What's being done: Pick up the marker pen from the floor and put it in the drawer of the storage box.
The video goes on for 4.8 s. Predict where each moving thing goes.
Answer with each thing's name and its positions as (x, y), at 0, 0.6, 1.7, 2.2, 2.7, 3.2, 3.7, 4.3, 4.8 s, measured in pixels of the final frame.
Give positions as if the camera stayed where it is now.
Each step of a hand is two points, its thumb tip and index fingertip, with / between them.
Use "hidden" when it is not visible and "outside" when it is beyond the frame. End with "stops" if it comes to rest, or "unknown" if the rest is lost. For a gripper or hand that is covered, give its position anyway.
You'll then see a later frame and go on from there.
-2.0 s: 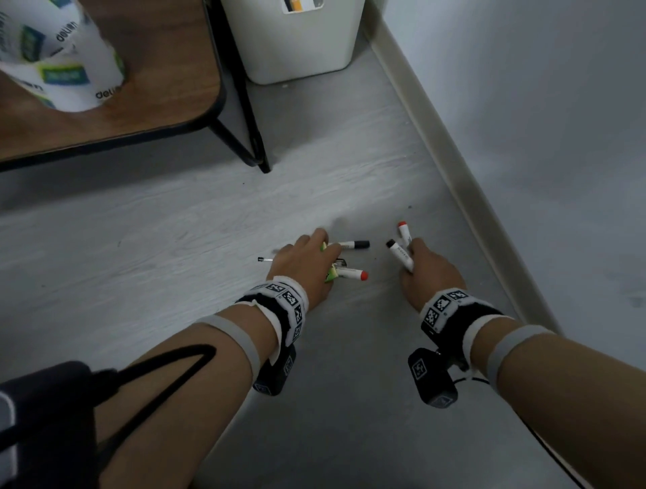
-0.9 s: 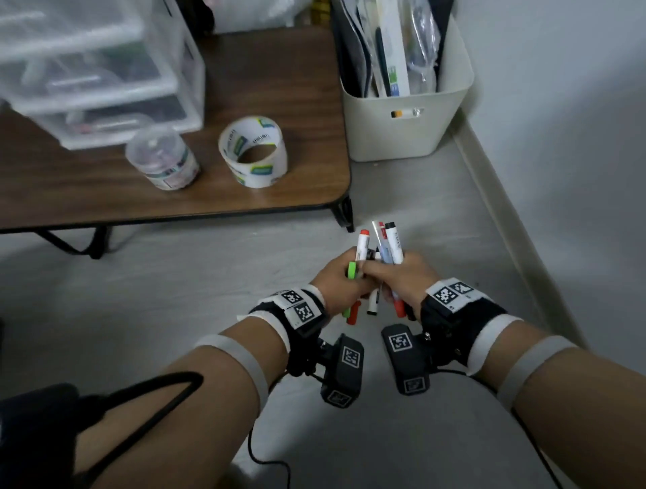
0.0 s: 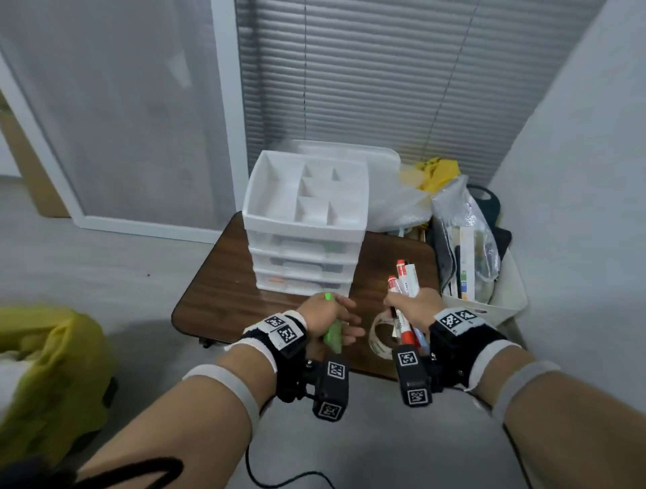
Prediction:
bunch of marker pens: (406, 302) (406, 329) (343, 292) (340, 281) (278, 295) (299, 303) (310, 288) hidden hidden
small green packet: (332, 328) (346, 316) (292, 303) (281, 321) (275, 333) (279, 334) (298, 322) (307, 307) (309, 296)
clear bottom drawer: (303, 284) (303, 284) (300, 283) (302, 300) (280, 307) (299, 306) (308, 294) (312, 279) (312, 279)
left hand: (348, 322)/(355, 311) (361, 309)/(367, 308) (293, 266)/(298, 286) (300, 302)/(305, 314) (296, 311)/(301, 326) (296, 311)/(302, 326) (306, 296)/(316, 305) (316, 286)/(320, 288) (312, 256)/(318, 275)
right hand: (388, 301)/(393, 310) (401, 347)/(402, 343) (342, 306)/(335, 290) (345, 293)/(337, 281) (291, 305)/(282, 289) (315, 299)/(316, 293) (353, 270)/(355, 255) (347, 262)/(355, 252) (351, 234)/(359, 231)

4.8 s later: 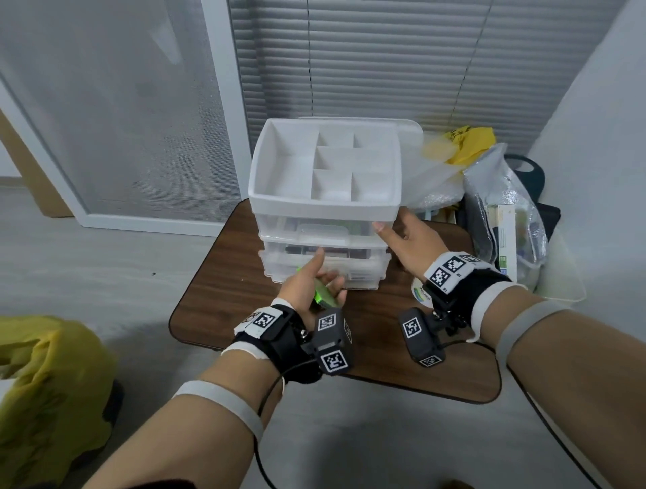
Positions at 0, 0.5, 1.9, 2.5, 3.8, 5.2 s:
small green packet: (324, 296) (313, 304) (311, 247) hidden hidden hidden
roll of tape: (421, 292) (421, 292) (421, 292) (421, 292) (421, 292) (377, 226)
left hand: (325, 248)/(333, 271) (333, 283)/(340, 291) (274, 183)/(263, 193) (268, 194)/(269, 206) (309, 262)/(279, 226) (266, 211)/(265, 208)
right hand: (373, 218)/(381, 214) (380, 243)/(397, 252) (352, 266)/(386, 238) (357, 256)/(385, 235) (360, 236)/(348, 239) (380, 236)/(393, 229)

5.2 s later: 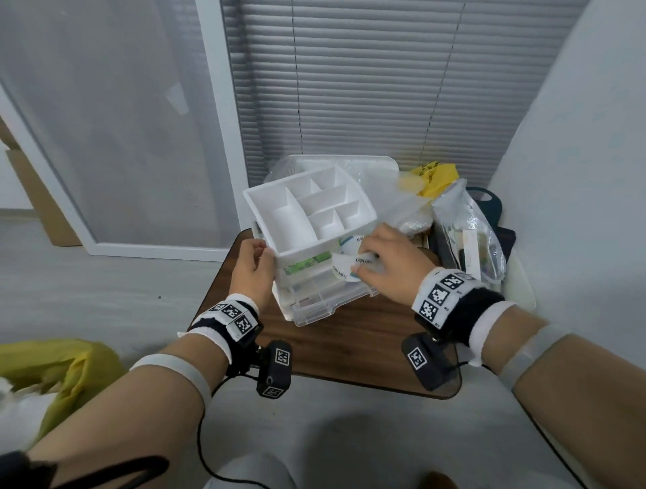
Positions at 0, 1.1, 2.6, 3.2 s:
white plastic storage box: (315, 242) (314, 238) (329, 239) (318, 247)
roll of tape: (353, 260) (333, 256) hidden hidden
small clear round jar: hidden hidden (402, 235) (285, 183)
left hand: (269, 249)/(268, 246) (277, 242)/(265, 213) (275, 235)/(281, 210) (276, 234)/(277, 209)
right hand: (355, 267)/(365, 261) (347, 264)/(372, 220) (392, 247)/(401, 230) (287, 198)/(284, 169)

